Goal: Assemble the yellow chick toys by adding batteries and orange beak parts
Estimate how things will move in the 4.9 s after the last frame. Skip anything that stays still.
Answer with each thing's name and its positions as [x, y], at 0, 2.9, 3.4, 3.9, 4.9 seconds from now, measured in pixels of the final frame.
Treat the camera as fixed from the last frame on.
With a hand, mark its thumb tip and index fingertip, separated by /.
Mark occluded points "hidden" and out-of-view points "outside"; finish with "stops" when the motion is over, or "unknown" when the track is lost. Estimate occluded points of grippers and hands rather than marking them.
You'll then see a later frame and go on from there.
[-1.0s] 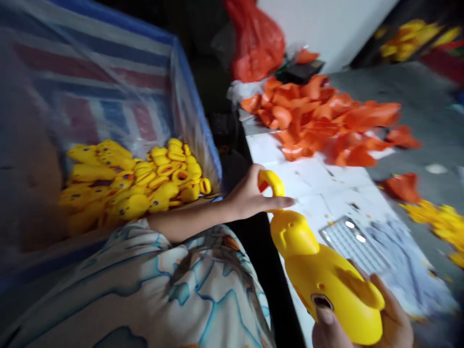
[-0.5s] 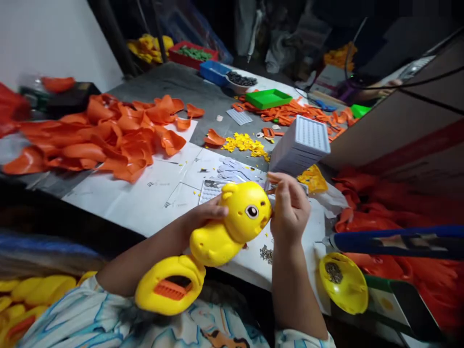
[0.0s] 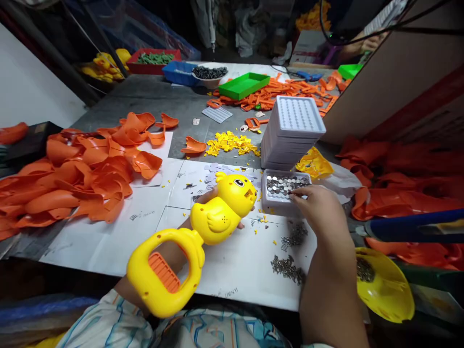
yellow chick toy with loop handle: [207, 227] hidden [222, 243] [223, 242] [219, 247]
silver button batteries: hidden [269, 201] [260, 206] [256, 200] [255, 207]
right hand: [292, 197]/[289, 197] [270, 199]/[270, 201] [255, 211]/[260, 211] [254, 197]/[264, 194] [252, 206]/[268, 180]

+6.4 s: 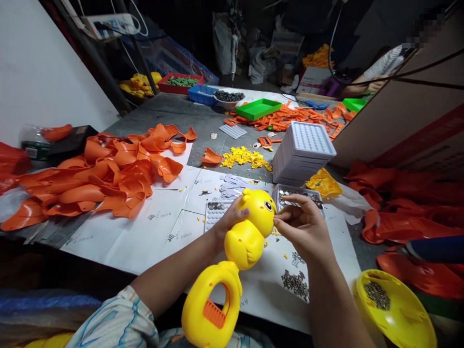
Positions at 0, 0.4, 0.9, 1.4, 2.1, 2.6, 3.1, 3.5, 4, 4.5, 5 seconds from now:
yellow chick toy with loop handle: [239, 253] [232, 249] [231, 207] [215, 200] [232, 227] [219, 215] [177, 185] [186, 204] [208, 225] [232, 247] [221, 239]
orange lower beak piece: hidden hidden hidden hidden hidden hidden hidden [213, 160] [289, 194] [286, 203] [271, 191]
small yellow battery cover: hidden hidden hidden [246, 162] [251, 190] hidden hidden hidden hidden [264, 213] hidden
left hand: [253, 209]/[263, 202] [242, 199]/[263, 213] [218, 180]/[207, 175] [194, 169]/[218, 173] [228, 186]/[251, 194] [214, 178]/[235, 183] [164, 168]/[177, 162] [168, 166]/[195, 158] unknown
right hand: [273, 219]/[282, 200] [262, 235]/[285, 204] [250, 287]/[250, 252] [240, 163]/[243, 163] [252, 196]/[252, 194] [260, 222]/[264, 193] [263, 214]/[264, 195] [261, 213]/[260, 200] [296, 196]/[296, 183] [288, 195]/[282, 185] [286, 206]/[279, 183]

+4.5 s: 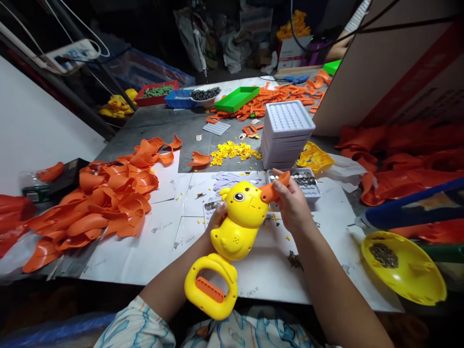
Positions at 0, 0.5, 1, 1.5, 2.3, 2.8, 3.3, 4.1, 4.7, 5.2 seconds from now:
yellow chick toy with loop handle: [230, 243] [217, 237] [219, 239] [217, 238] [230, 247] [248, 270] [247, 274] [250, 278] [206, 206] [207, 206]
orange lower beak piece: [275, 188] [255, 181] [250, 178] [249, 175] [263, 186] [286, 213] hidden hidden [203, 153] [211, 157]
orange upper beak piece: hidden hidden hidden hidden [350, 167] [277, 190] [277, 206] [283, 208] [183, 157] [190, 158]
left hand: [225, 202]/[242, 203] [214, 194]/[258, 201] [215, 201]/[248, 208] [206, 195]/[249, 199] [221, 204]/[258, 205] [256, 235]/[272, 216] [257, 232]/[270, 216] [270, 263]/[264, 222] [177, 181]/[206, 167] [180, 181]/[209, 172]
right hand: [271, 180]/[270, 171] [269, 192]/[264, 170] [258, 193]/[259, 173] [328, 181]/[351, 187] [366, 164]/[376, 159] [261, 180]/[271, 169] [265, 190]/[271, 185] [273, 204]/[277, 195] [254, 184]/[251, 184] [248, 187]/[251, 180]

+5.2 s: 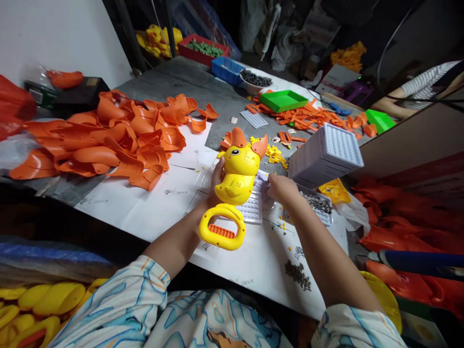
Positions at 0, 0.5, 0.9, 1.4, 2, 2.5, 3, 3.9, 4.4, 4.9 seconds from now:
yellow chick toy with loop handle: [233, 191] [232, 192] [234, 197] [256, 230] [256, 232] [258, 231] [256, 231] [259, 230] stops
orange lower beak piece: [260, 147] [259, 147] [267, 151] [296, 191] [298, 193] [296, 191] [291, 189] [295, 187] [293, 184] [295, 183]
orange upper beak piece: [239, 138] [238, 139] [246, 142] [281, 176] [283, 179] [281, 178] [277, 176] [280, 174] stops
white plastic pull tab: hidden hidden [294, 184] [331, 212] [323, 218] [321, 217] [311, 213] [316, 219] [308, 211] [307, 211]
left hand: [217, 156]/[250, 160] [221, 158]/[249, 163] [227, 159]/[255, 166] [266, 191]/[277, 201] [271, 193]/[278, 199] [272, 193]/[275, 195] [267, 193]/[269, 193] [270, 191]/[274, 193] [271, 192]/[270, 189] unknown
right hand: [266, 189]/[271, 183] [263, 188]/[269, 185] [285, 189]/[284, 191] [323, 207]/[308, 198] [311, 211]/[305, 203] [293, 210]/[294, 199] [289, 209]/[296, 201] [293, 206]/[291, 206] [293, 206]/[291, 205] [290, 207]/[290, 210]

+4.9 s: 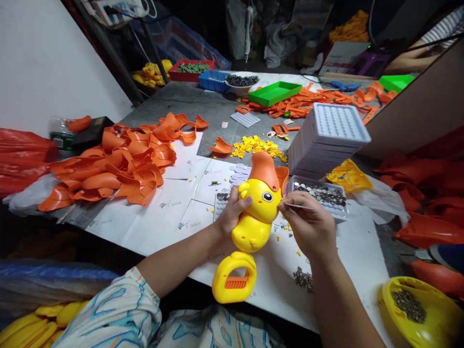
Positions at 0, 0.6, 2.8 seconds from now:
yellow chick toy with loop handle: [250, 236] [252, 239] [266, 290]
orange lower beak piece: [281, 177] [284, 174] [300, 235]
orange upper beak piece: [261, 168] [261, 168] [275, 225]
white plastic pull tab: [301, 207] [261, 228] [266, 285]
blue electric screwdriver: [448, 255] [448, 255] [367, 271]
right hand: [280, 205]/[282, 208] [277, 205]/[291, 185] [375, 274]/[353, 263]

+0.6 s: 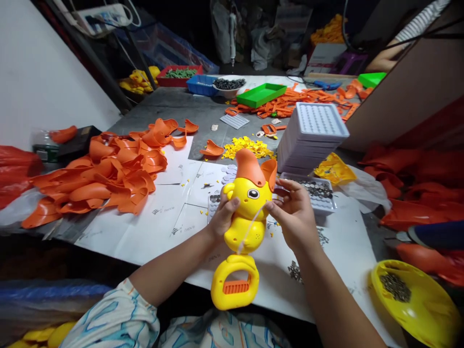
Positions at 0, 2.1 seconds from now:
yellow chick toy with loop handle: [244, 238] [260, 287]
orange lower beak piece: [270, 172] [290, 230]
orange upper beak piece: [249, 167] [266, 222]
white plastic pull tab: [252, 226] [260, 281]
blue electric screwdriver: [438, 237] [353, 258]
left hand: [240, 197]/[250, 190] [280, 254]/[269, 194]
right hand: [265, 202]/[278, 182] [355, 259]/[338, 252]

